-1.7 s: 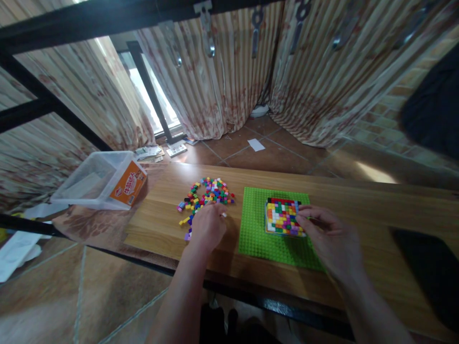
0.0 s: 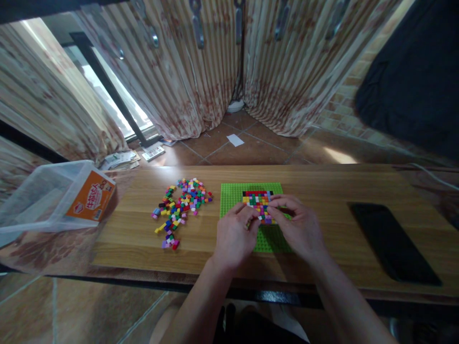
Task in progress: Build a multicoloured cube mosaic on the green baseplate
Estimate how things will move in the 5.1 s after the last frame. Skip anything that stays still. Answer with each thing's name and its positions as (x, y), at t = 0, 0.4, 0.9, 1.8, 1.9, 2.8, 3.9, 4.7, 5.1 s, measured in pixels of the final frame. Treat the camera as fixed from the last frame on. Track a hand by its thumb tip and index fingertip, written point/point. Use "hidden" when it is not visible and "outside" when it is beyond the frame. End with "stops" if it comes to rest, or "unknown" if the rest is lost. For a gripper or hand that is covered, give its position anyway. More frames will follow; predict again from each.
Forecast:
small pink cube: (196, 213) (196, 213) (196, 213) (196, 213) (196, 213) hidden (255, 217) stops
left hand: (257, 220)/(261, 222) (255, 218)/(259, 222) (255, 219)/(258, 223) (256, 220)/(258, 223) (250, 219)/(255, 224) (194, 216)/(196, 216) (253, 219)/(258, 222) (252, 217)/(253, 221) (253, 218)/(254, 220)

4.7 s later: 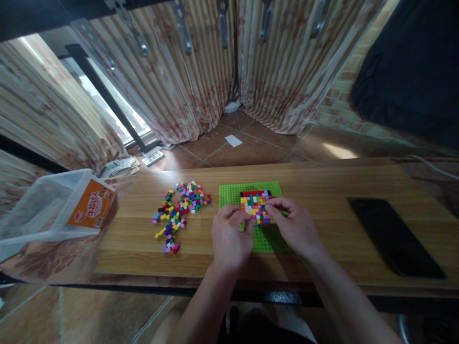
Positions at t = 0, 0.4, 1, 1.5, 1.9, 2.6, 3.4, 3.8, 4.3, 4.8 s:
left hand: (251, 218)/(252, 222) (252, 219)/(252, 221) (251, 219)/(251, 221) (253, 218)/(254, 221) (252, 218)/(254, 220) (251, 218)/(254, 221) (226, 218)/(235, 214) (190, 216)/(190, 216) (194, 215)/(197, 216) (238, 221)/(240, 223)
right hand: (267, 205)/(264, 207) (267, 205)/(265, 206) (267, 205)/(265, 206) (266, 205)/(265, 206) (259, 210)/(262, 203) (258, 211)/(260, 204) (263, 211)/(261, 207) stops

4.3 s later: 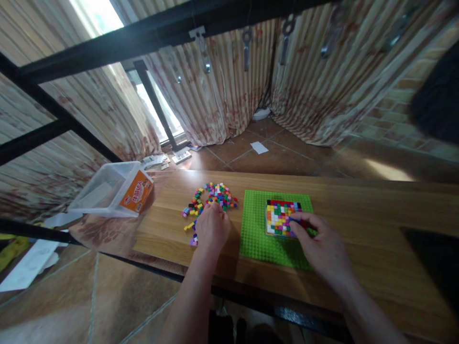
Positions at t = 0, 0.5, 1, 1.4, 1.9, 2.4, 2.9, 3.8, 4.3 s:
left hand: (221, 215)/(223, 216) (266, 228)/(269, 231) (274, 228)/(278, 230) (275, 227)/(278, 228) (273, 228)/(271, 225) (272, 228)/(271, 226) (270, 229)/(271, 226) (268, 227)/(273, 222) (268, 225)/(273, 222)
right hand: (292, 222)/(289, 219) (293, 221)/(289, 217) (293, 221)/(289, 217) (292, 221)/(288, 217) (283, 222)/(289, 217) (281, 222)/(289, 217) (282, 223)/(289, 217) (283, 223)/(289, 216) (286, 223)/(289, 217)

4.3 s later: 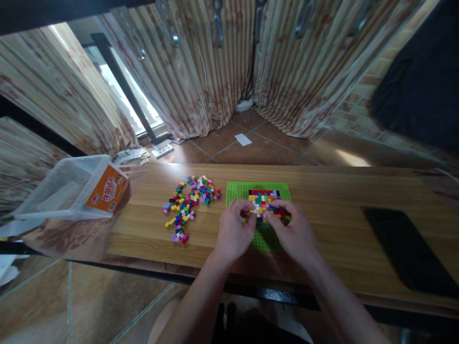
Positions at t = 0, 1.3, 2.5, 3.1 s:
small light purple cube: hidden hidden (215, 203) (249, 214)
left hand: (250, 215)/(255, 211) (197, 206)/(200, 203) (214, 205)/(215, 205) (252, 218)/(252, 216)
right hand: (267, 211)/(270, 205) (275, 209)/(275, 208) stops

